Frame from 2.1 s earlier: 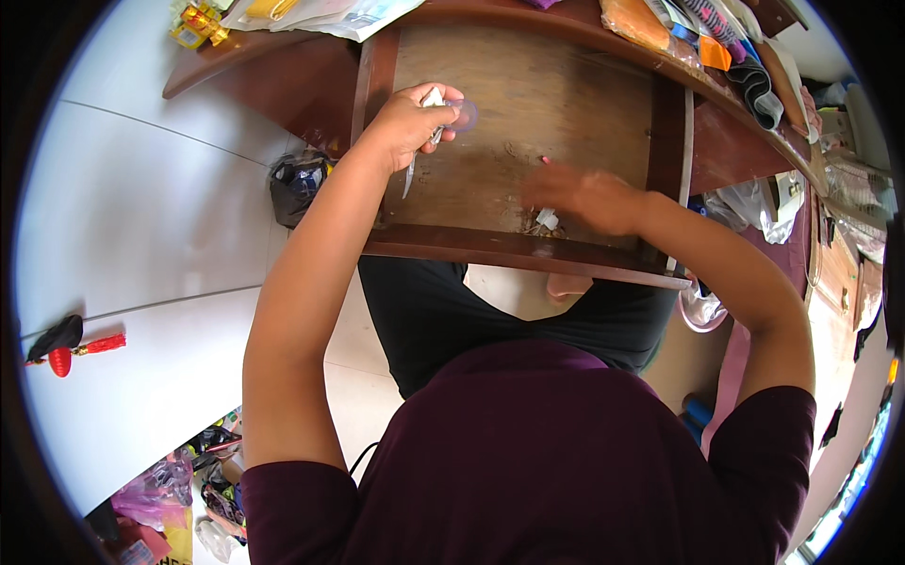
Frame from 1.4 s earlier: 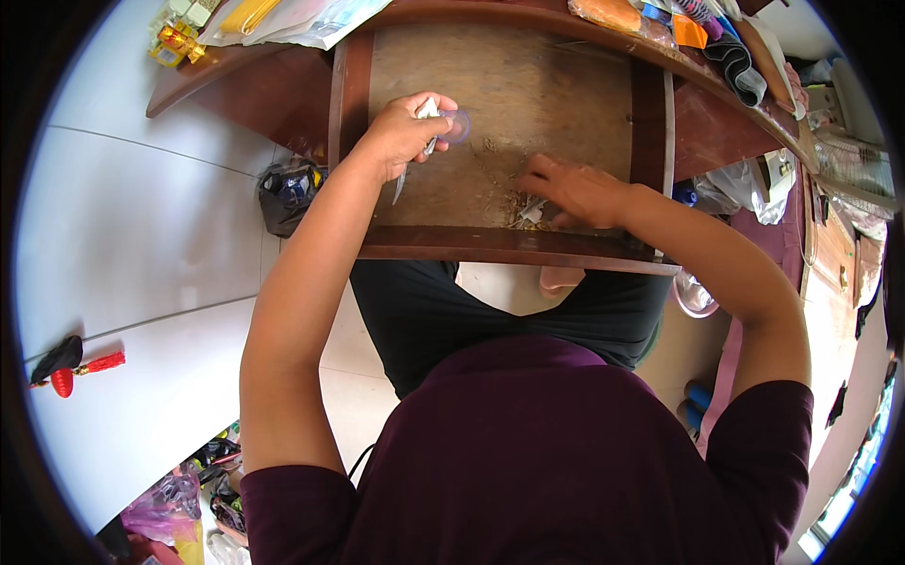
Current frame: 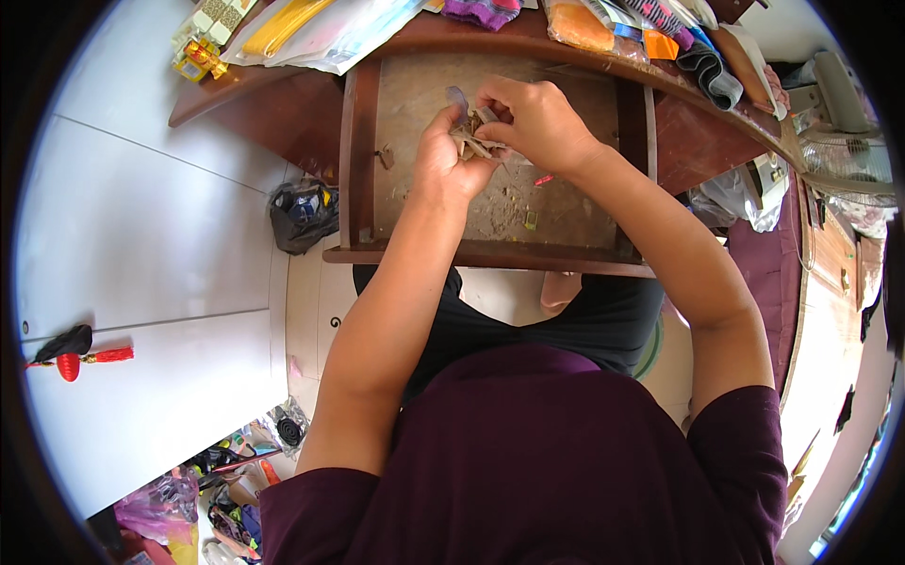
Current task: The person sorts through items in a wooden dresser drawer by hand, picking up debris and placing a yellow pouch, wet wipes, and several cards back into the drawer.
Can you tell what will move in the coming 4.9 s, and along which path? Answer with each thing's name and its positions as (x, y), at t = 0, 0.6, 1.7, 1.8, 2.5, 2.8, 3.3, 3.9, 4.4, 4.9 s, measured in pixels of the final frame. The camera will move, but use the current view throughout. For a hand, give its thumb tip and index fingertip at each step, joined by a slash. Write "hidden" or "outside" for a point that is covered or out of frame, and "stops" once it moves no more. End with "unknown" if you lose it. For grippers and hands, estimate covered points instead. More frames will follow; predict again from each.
bundle of paper and plastic scraps: (468, 130) (465, 129) (414, 130) (409, 130) (412, 129) (417, 131) (428, 134) (451, 150) (467, 150) (572, 98)
small red scrap: (543, 181) (543, 181) (543, 181) (543, 181) (521, 200) (513, 208) hidden hidden hidden hidden
left hand: (456, 107)/(476, 100) (451, 104)/(466, 99) (403, 99)/(413, 100) (398, 98)/(409, 99) (404, 97)/(414, 98) (411, 97)/(419, 98) (420, 101)/(429, 103) (442, 121)/(451, 122) (462, 112)/(471, 111) (568, 98)/(576, 105)
right hand: (484, 127)/(489, 111) (490, 113)/(491, 110) (494, 171)/(475, 145) (478, 167)/(460, 144) (519, 204)/(490, 198) (538, 219)/(516, 190) (503, 231)/(490, 223) (509, 155)/(506, 148) (473, 136)/(471, 126) (580, 117)/(598, 95)

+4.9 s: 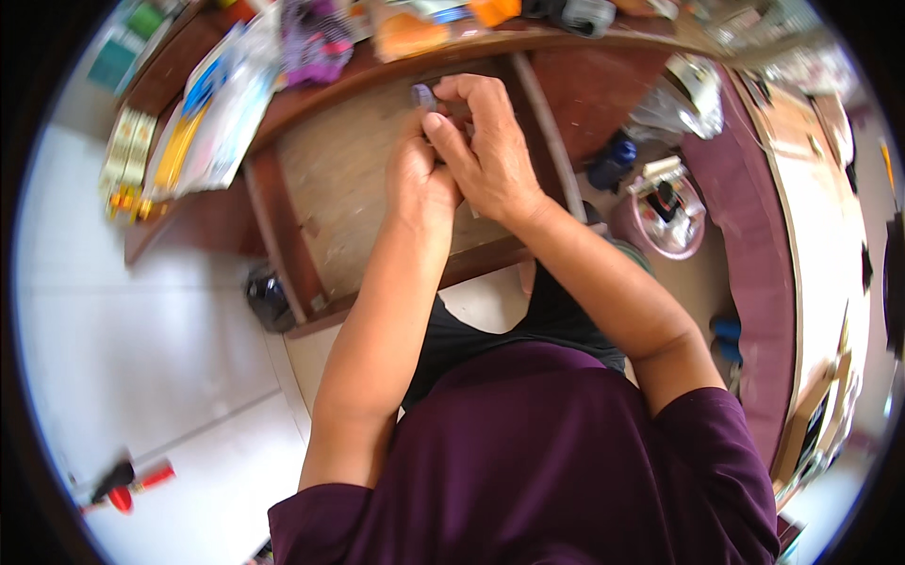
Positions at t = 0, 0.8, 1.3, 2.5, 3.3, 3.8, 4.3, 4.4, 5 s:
bundle of paper and plastic scraps: (430, 107) (678, 180) (662, 185) (643, 280) (629, 273) hidden hidden hidden hidden
crumpled white plastic bag: (682, 226) (682, 226) (682, 226) (660, 212) (654, 216) (654, 216) (654, 216) (654, 216) hidden
left hand: (432, 106)/(442, 109) (674, 170)/(676, 173) (667, 170)/(668, 174) (650, 267)/(652, 263) (646, 237)/(643, 236) (653, 243)/(646, 240) (664, 245)/(662, 244) (681, 243)/(679, 240) (423, 228)/(423, 202)
right hand: (438, 125)/(447, 94) (698, 181)/(698, 172) (689, 182)/(687, 178) (654, 218)/(658, 226) (660, 248)/(667, 239) (654, 240)/(655, 245) (647, 250)/(645, 241) (645, 253)/(644, 243) (622, 178)/(614, 168)

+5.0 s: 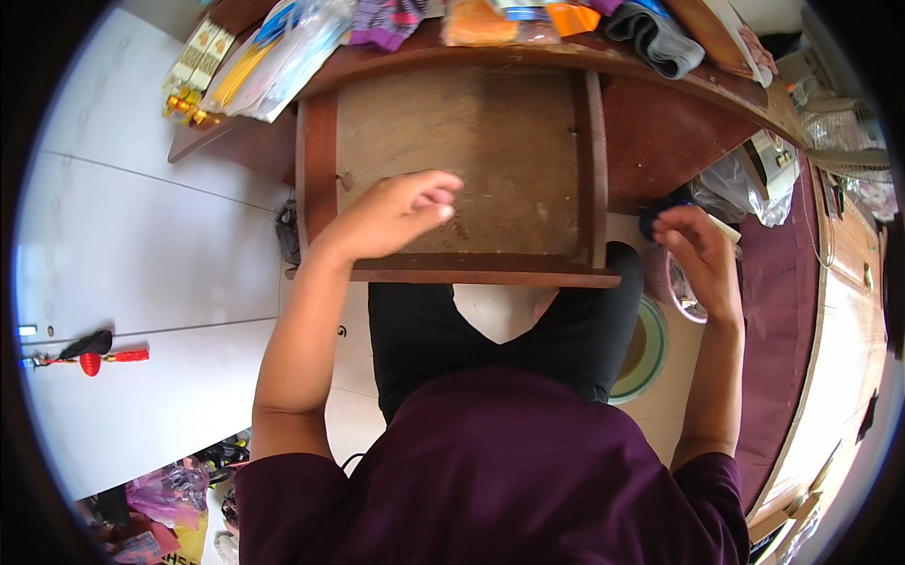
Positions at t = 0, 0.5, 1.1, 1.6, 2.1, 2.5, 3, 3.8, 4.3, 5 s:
brown wood chips and dirt debris: (498, 219) (498, 219) (498, 219) (498, 219) (498, 219) (482, 244) (462, 164) (411, 189) (439, 179) (423, 183)
left hand: (447, 215)/(458, 190) (375, 214)/(369, 183) (391, 232)/(396, 209) (422, 237)/(429, 234) (424, 194)/(431, 195) (401, 162)/(415, 162) (392, 155)/(417, 156) (375, 157)/(384, 162) (397, 156)/(414, 159) (382, 155)/(393, 159)
right hand: (665, 235)/(661, 222) (483, 192)/(460, 174) (528, 208)/(521, 195) (507, 223)/(505, 225) (484, 224)/(468, 195) (462, 239)/(456, 235) (436, 180)/(427, 169) (472, 238)/(468, 233) (423, 172)/(413, 162) (467, 252)/(466, 248)

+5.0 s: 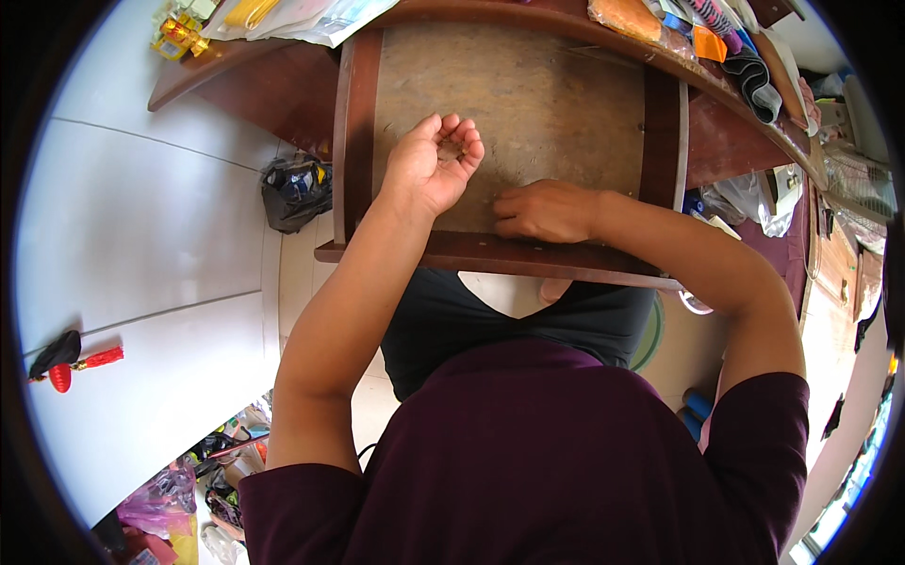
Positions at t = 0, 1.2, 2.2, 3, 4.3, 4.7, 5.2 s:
right hand: (521, 235)/(518, 230) (549, 201)/(549, 188) (513, 223)/(494, 223) (511, 230)/(512, 228) (543, 215)/(533, 204) (520, 224)/(508, 224) (519, 232)/(521, 226)

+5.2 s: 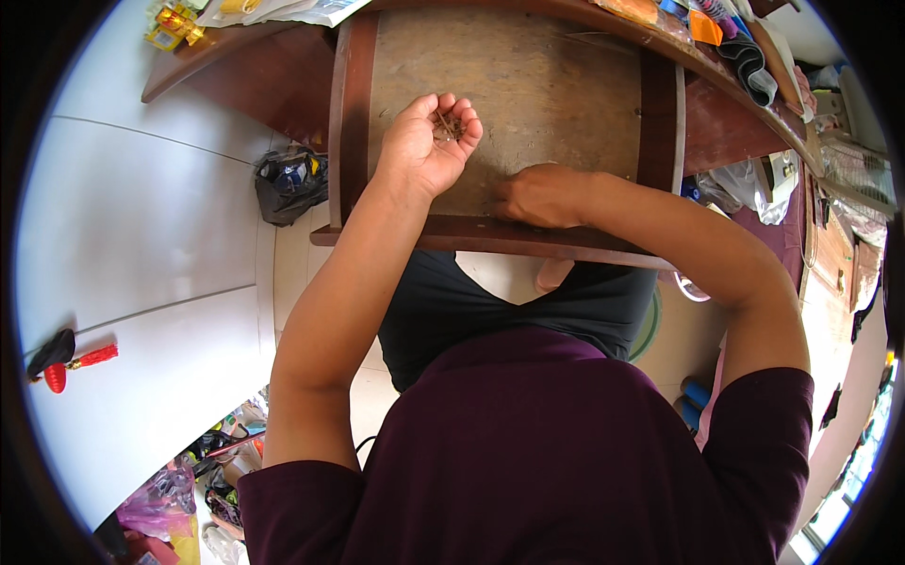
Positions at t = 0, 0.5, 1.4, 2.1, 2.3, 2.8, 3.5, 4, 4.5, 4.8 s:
brown wood chips and dirt debris: (447, 127) (469, 135) (433, 139) (714, 176) (736, 218) hidden hidden hidden hidden hidden
crumpled white plastic bag: hidden hidden hidden (691, 260) (691, 260) (691, 260) (691, 260) (704, 263) (732, 270) (732, 270)
left hand: (432, 95)/(446, 101) (455, 103)/(470, 105) (429, 97)/(435, 109) (730, 135)/(746, 161) (761, 194)/(761, 210) (726, 299)/(724, 296) (715, 289)/(719, 279) (716, 281)/(713, 274) (730, 284)/(729, 278) (733, 262)/(728, 254)
right hand: (517, 216)/(518, 211) (509, 141)/(504, 133) (522, 169)/(524, 167) (739, 176)/(731, 152) (748, 214)/(744, 199) (709, 290)/(708, 275) (715, 283)/(712, 282) (706, 272)/(702, 271) (725, 274)/(724, 275) (728, 286)/(727, 288)

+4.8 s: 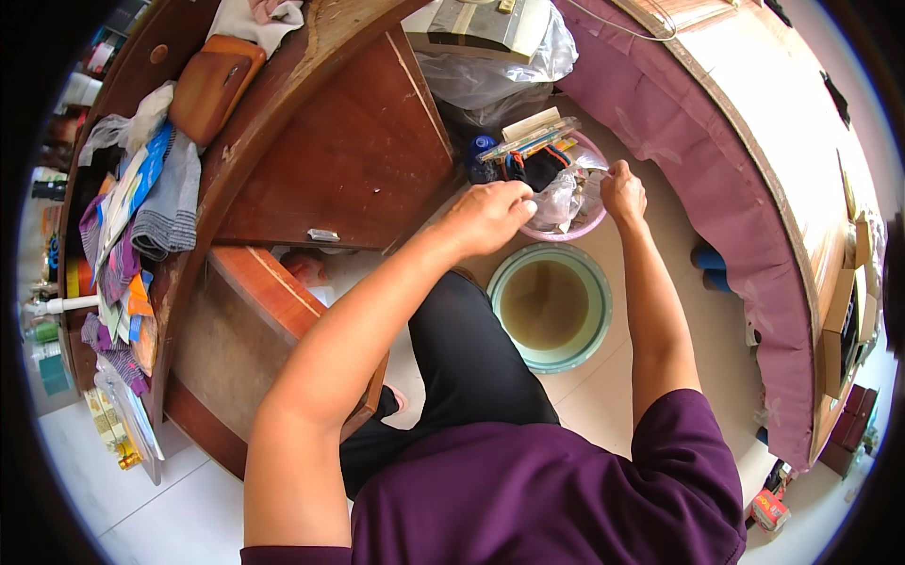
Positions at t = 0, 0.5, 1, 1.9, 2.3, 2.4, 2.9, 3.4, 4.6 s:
white printed card: hidden (372, 274) (249, 324) (252, 380) (250, 412) (263, 421) (225, 396) (285, 429) (311, 402)
left hand: (533, 206)/(529, 195) (341, 291)/(357, 275) (278, 446)/(261, 429) (235, 489)/(225, 485) (254, 491)/(250, 479) stops
right hand: (610, 174)/(613, 174) (397, 273)/(386, 243) (249, 323)/(244, 304) (252, 375)/(243, 370) (243, 402)/(237, 401) (255, 411)/(250, 411) (216, 390)/(212, 387) (274, 421)/(273, 419) (304, 391)/(298, 384)

